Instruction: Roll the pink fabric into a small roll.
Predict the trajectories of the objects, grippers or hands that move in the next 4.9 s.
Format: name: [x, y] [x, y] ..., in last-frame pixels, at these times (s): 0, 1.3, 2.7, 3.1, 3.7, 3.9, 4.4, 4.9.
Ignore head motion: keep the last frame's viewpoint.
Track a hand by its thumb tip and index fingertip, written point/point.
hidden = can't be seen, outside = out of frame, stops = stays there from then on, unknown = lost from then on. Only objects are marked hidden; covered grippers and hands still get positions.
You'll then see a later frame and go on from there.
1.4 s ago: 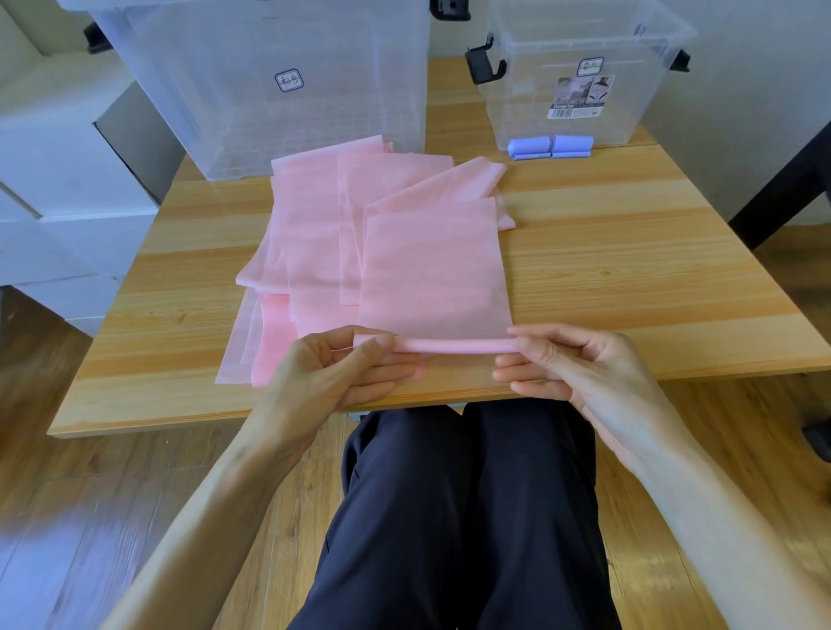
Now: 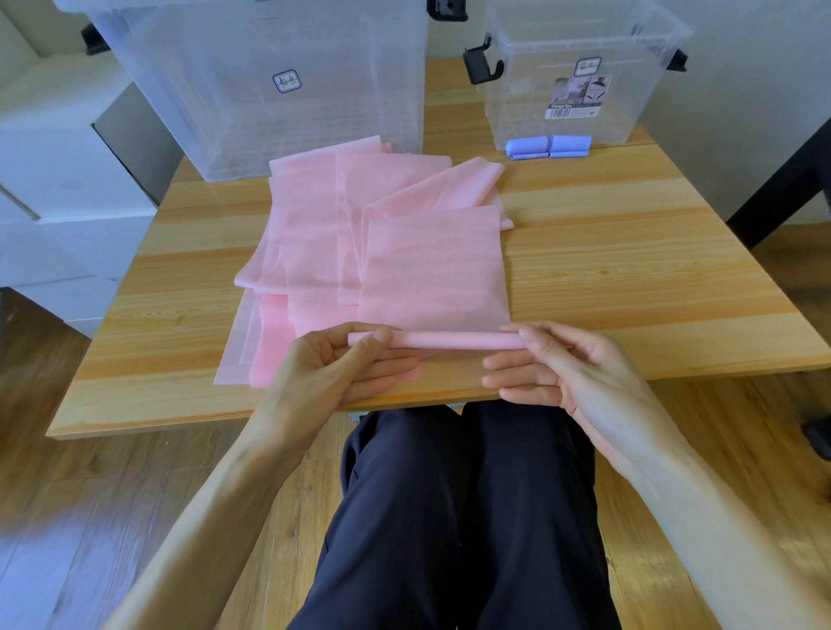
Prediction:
pink fabric strip: [438, 339] [452, 347] [456, 347] [458, 350] [458, 353] [459, 352] [469, 356] [470, 347]
left hand: [385, 331]/[404, 336] [393, 341]/[411, 341] [411, 349]/[426, 350] [393, 328]/[420, 340] [401, 339]/[413, 338] [404, 340]/[417, 336] [415, 340]/[428, 336] [426, 339]/[433, 338]
right hand: [526, 328]/[498, 328] [522, 346]/[502, 345] [535, 343]/[516, 352] [537, 346]/[516, 352] [531, 363]/[510, 336] [540, 351]/[511, 349] [541, 362]/[521, 349] [535, 346]/[512, 328]

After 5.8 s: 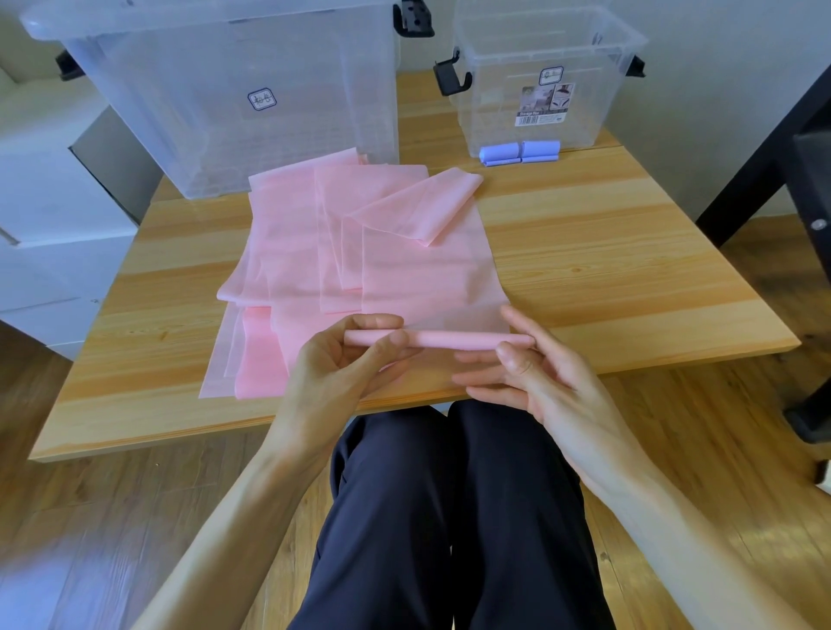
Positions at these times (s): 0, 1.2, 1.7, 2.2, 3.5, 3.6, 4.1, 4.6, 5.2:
pink fabric strip: [439, 339] [442, 349] [444, 348] [446, 348] [452, 349] stops
left hand: [400, 338]/[402, 328] [400, 338]/[402, 342] [396, 340]/[404, 336] [402, 336]/[410, 336] [414, 351]/[421, 336] [415, 349]/[418, 337] [411, 343]/[420, 340] [406, 345]/[415, 336] [410, 345]/[421, 342]
right hand: [504, 347]/[502, 298] [511, 343]/[492, 336] [504, 340]/[492, 346] [504, 350]/[491, 334] [511, 344]/[496, 345] [506, 350]/[494, 350] [510, 349]/[488, 353] stops

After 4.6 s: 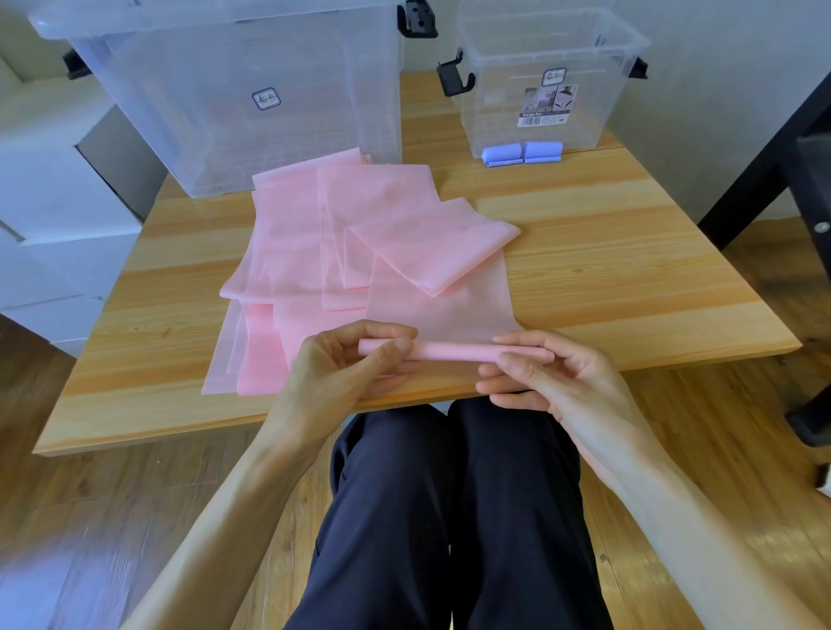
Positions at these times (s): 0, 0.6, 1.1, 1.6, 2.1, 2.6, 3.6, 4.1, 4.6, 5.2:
pink fabric strip: [454, 351] [454, 354] [450, 352] [449, 357] [453, 358] [452, 357] [455, 368] [453, 372] [456, 372] [452, 382]
left hand: [407, 343]/[416, 334] [412, 343]/[422, 340] [403, 330]/[417, 334] [403, 337]/[415, 339] [409, 343]/[417, 346] [417, 350]/[424, 341] [411, 356]/[423, 354] [413, 361]/[428, 359] [414, 372]/[421, 364] [400, 375]/[417, 369]
right hand: [506, 356]/[490, 342] [505, 358]/[488, 348] [507, 352]/[489, 355] [503, 361]/[487, 345] [510, 351]/[489, 353] [499, 357]/[480, 346] [510, 350]/[482, 355] [500, 368]/[483, 356] [500, 370]/[489, 358] [511, 372]/[491, 372]

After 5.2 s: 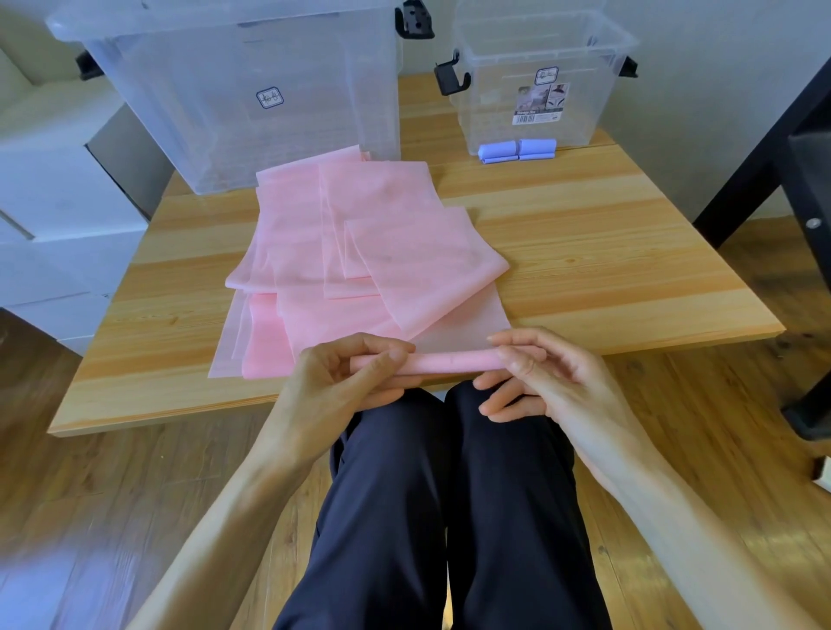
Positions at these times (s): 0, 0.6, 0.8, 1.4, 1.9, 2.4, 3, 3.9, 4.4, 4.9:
pink fabric strip: [448, 361] [451, 372] [453, 374] [454, 377] [445, 371] [440, 375] [444, 379] [448, 377] [446, 380] [442, 372]
left hand: [398, 353]/[414, 349] [395, 363]/[411, 359] [396, 366]/[414, 359] [411, 381]/[420, 366] [391, 377]/[412, 366] [383, 376]/[403, 371] [383, 376]/[404, 383] [377, 369]/[407, 373] [374, 377]/[402, 375] [377, 368]/[400, 365]
right hand: [504, 351]/[485, 353] [503, 367]/[488, 360] [507, 367]/[492, 363] [502, 376]/[485, 362] [512, 361]/[487, 372] [492, 384]/[483, 384] [486, 394]/[490, 388] [491, 383]/[482, 380] [503, 374]/[487, 376] [506, 364]/[485, 349]

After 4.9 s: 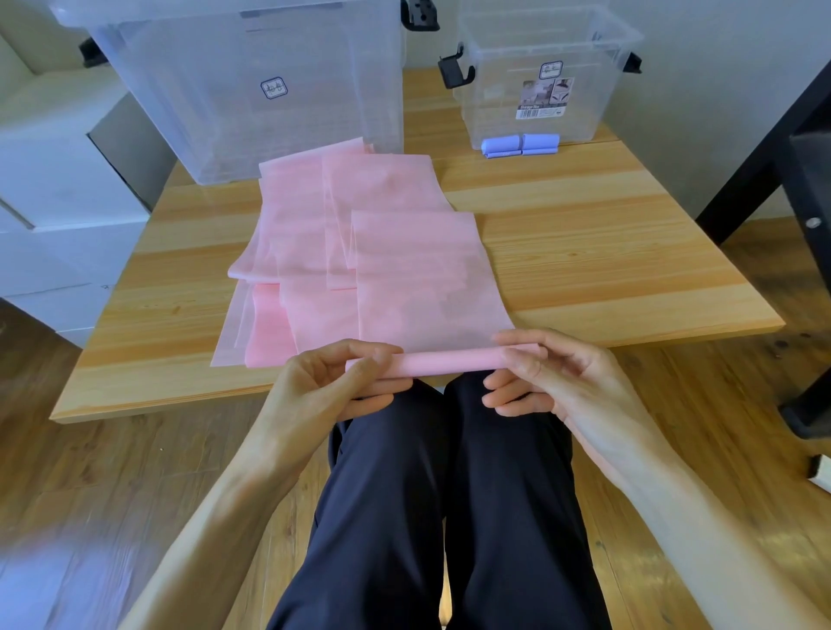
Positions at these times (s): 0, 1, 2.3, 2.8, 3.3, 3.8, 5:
right hand: [510, 353]/[488, 339] [488, 366]/[475, 354] [503, 353]/[483, 369] [504, 359]/[484, 361] [498, 364]/[480, 367] [503, 365]/[480, 352] [501, 349]/[483, 357]

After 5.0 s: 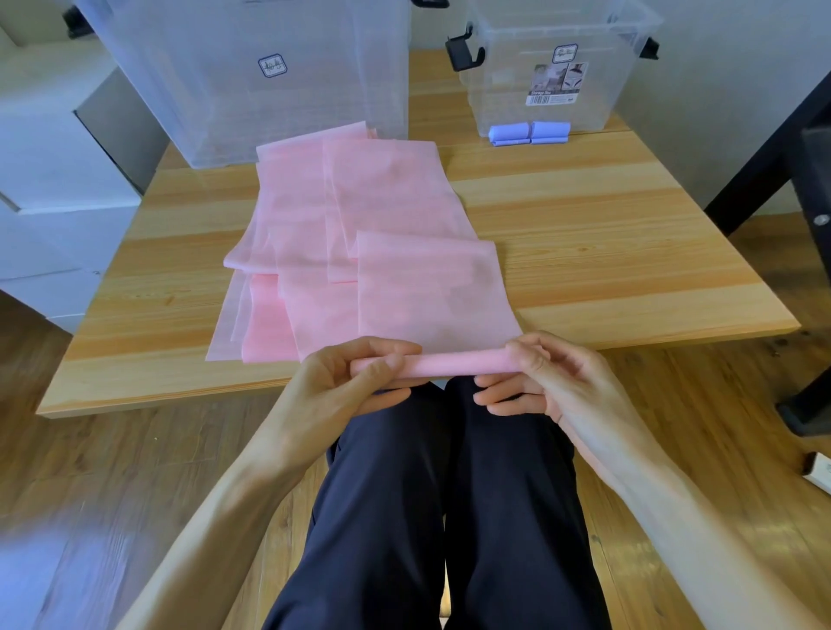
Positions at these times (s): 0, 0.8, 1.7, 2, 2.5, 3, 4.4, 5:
pink fabric strip: [448, 362] [446, 362] [443, 365] [441, 360] [433, 361] [434, 368] [426, 375] [422, 369]
left hand: [397, 357]/[419, 349] [395, 360]/[417, 344] [393, 352]/[417, 349] [386, 349]/[414, 347] [383, 343]/[404, 347] [382, 357]/[405, 354] [380, 364]/[401, 362] [374, 357]/[398, 351]
right hand: [510, 349]/[490, 356] [501, 360]/[480, 350] [495, 358]/[475, 357] [497, 352]/[478, 354] [486, 366]/[469, 350] [482, 356]/[466, 360] [478, 365]/[460, 363] [475, 363]/[458, 355]

